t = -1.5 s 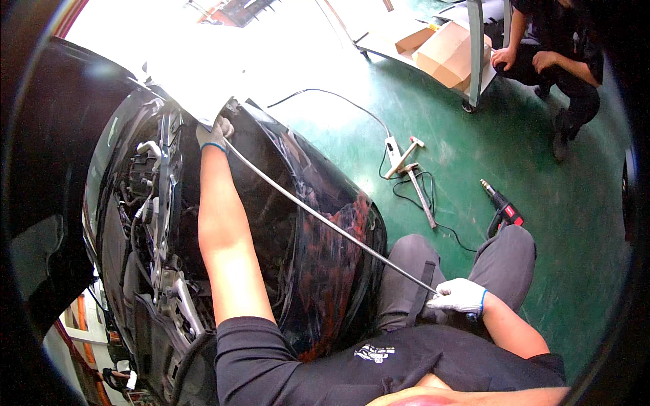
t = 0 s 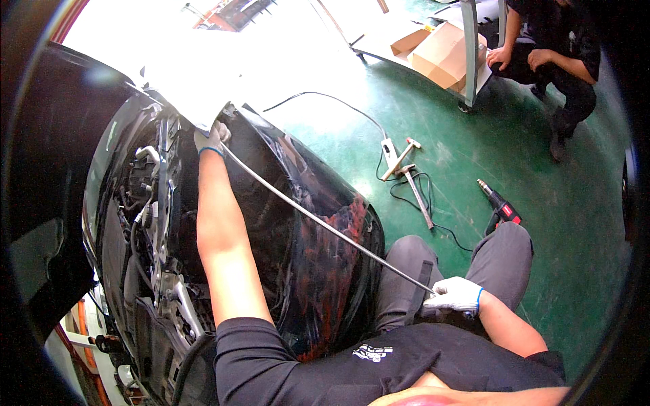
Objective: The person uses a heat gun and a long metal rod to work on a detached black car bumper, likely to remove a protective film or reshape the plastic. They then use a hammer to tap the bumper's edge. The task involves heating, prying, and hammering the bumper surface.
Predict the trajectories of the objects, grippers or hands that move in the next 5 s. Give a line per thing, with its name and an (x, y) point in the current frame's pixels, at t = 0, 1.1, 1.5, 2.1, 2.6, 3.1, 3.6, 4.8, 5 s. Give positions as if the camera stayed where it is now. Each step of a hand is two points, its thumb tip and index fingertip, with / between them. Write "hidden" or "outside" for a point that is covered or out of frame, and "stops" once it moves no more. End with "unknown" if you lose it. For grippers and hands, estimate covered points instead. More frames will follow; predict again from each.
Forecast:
long metal rod with blue T-handle: (323, 223) (315, 228) (321, 226) (332, 203) (341, 192) (342, 204) (338, 214) (320, 223) (319, 222)
left hand: (212, 113)/(213, 127) (216, 110)/(215, 125) (217, 111)/(215, 125) (219, 112)/(219, 117) (218, 115)/(222, 118) (218, 116)/(220, 114) (215, 115)/(215, 114) (215, 117)/(215, 123) (215, 116)/(214, 123)
right hand: (426, 304)/(435, 306) (402, 306)/(415, 303) (414, 306)/(425, 302) (454, 282)/(455, 283) (479, 259)/(477, 262) (468, 272)/(466, 272) (456, 288)/(459, 287) (434, 303)/(441, 302) (439, 308)/(446, 308)

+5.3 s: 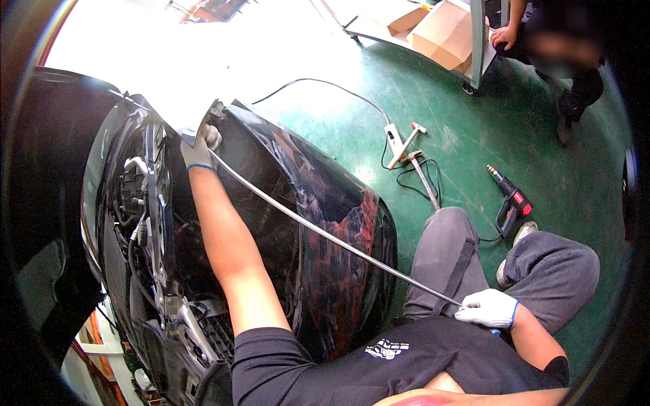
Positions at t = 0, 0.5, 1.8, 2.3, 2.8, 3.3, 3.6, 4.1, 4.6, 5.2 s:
long metal rod with blue T-handle: (327, 235) (327, 235) (339, 211) (328, 216) (321, 221) stops
right hand: (456, 317)/(464, 317) (452, 316)/(460, 313) (471, 271)/(470, 256) (443, 283)/(453, 261) (433, 284)/(447, 261) stops

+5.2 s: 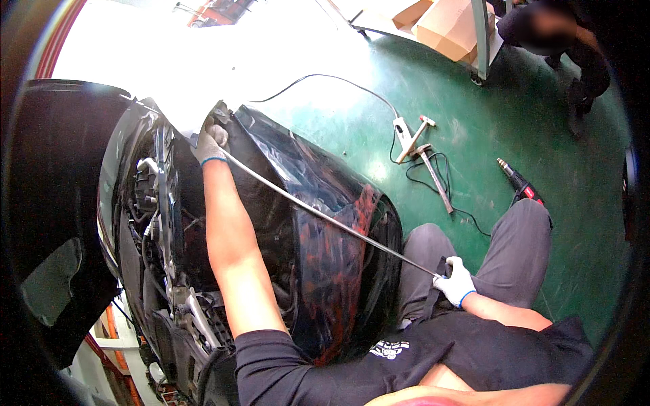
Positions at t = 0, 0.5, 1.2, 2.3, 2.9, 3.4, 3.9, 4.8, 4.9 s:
long metal rod with blue T-handle: (325, 218) (332, 215) (343, 212) (341, 209) (327, 216) (339, 212) (323, 221) (338, 215) (331, 218)
right hand: (436, 279)/(450, 260) (450, 275)/(461, 253) (471, 274)/(482, 253) (473, 270)/(480, 248) (441, 279)/(453, 257) (467, 274)/(476, 253) (441, 281)/(455, 258) (460, 278)/(470, 259) (451, 280)/(461, 260)

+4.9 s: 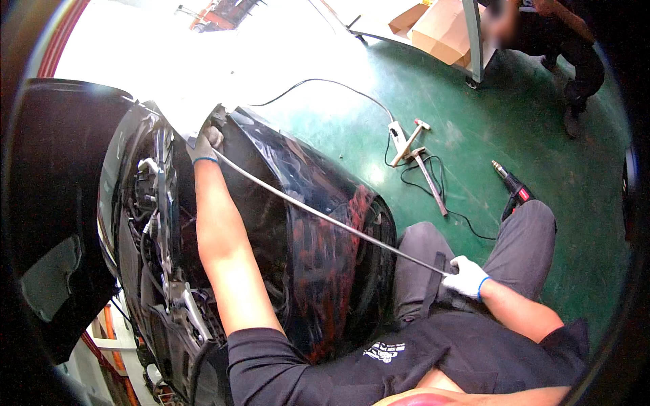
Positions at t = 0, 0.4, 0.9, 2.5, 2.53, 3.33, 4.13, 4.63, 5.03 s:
long metal rod with blue T-handle: (325, 217) (319, 219) (319, 218) (334, 181) (349, 179) (366, 154) (367, 176) (384, 174) (411, 137)
right hand: (444, 282)/(456, 262) (432, 281)/(448, 259) (431, 283)/(447, 262) (492, 249)/(502, 244) (496, 244)/(506, 239) (521, 208)/(530, 203) (519, 221)/(529, 216) (548, 209)/(554, 208) (558, 209)/(563, 210)

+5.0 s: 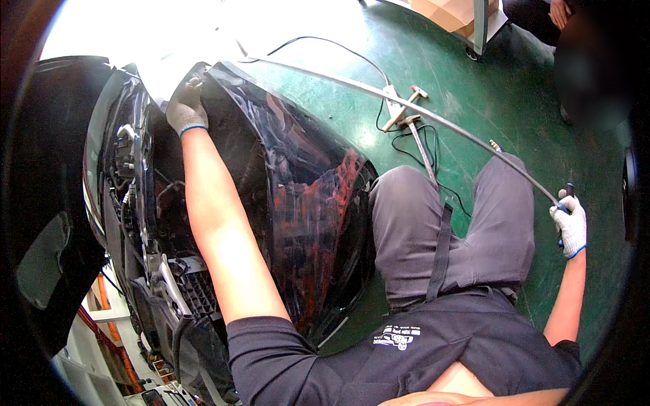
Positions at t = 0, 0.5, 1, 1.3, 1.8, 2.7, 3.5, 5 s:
long metal rod with blue T-handle: (408, 105) (462, 114) (460, 144) (461, 138) (464, 147) stops
left hand: (174, 88)/(181, 80) (188, 86)/(195, 80) (201, 122)/(199, 118) (122, 133)/(128, 141) (152, 151)/(141, 169) (152, 157)/(144, 173) (144, 159)/(144, 174) (153, 154)/(148, 172)
right hand: (555, 211)/(560, 213) (522, 207)/(525, 207) (498, 219)/(500, 222) (505, 219)/(509, 221) (521, 185)/(520, 192) (414, 351)/(413, 348) (401, 353)/(406, 349) (389, 345)/(399, 341)

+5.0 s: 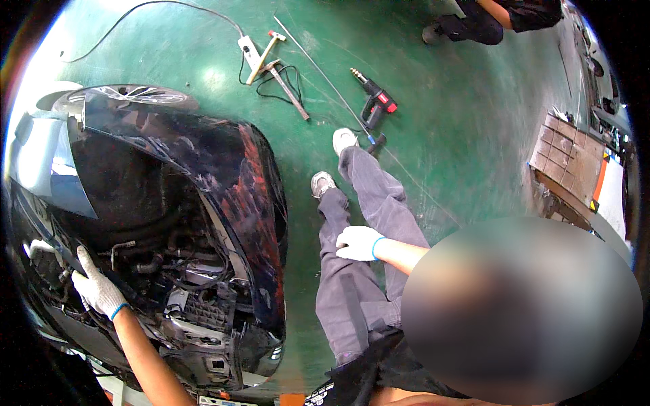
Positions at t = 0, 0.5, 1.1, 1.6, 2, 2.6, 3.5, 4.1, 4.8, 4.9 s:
small wooden-handled hammer with red tip: (263, 57) (263, 57) (263, 57) (263, 57) (263, 57) (263, 57) (272, 56) (278, 68) (259, 89) (260, 90)
left hand: (79, 248)/(81, 265) (77, 270)/(81, 278) (80, 314)/(73, 310) (72, 260)/(68, 253) (73, 246)/(67, 265) (68, 248)/(76, 261) (68, 254)/(68, 249) (73, 245)/(65, 265) (70, 165)/(68, 155) (59, 160)/(58, 148)
right hand: (340, 253)/(342, 247) (348, 183)/(352, 184) (311, 118)/(314, 120) (298, 108)/(305, 103) (294, 102)/(300, 97) (285, 96)/(290, 95) (261, 71)/(262, 69) (274, 68)/(273, 64) (256, 94)/(256, 93) (256, 93)/(258, 93)

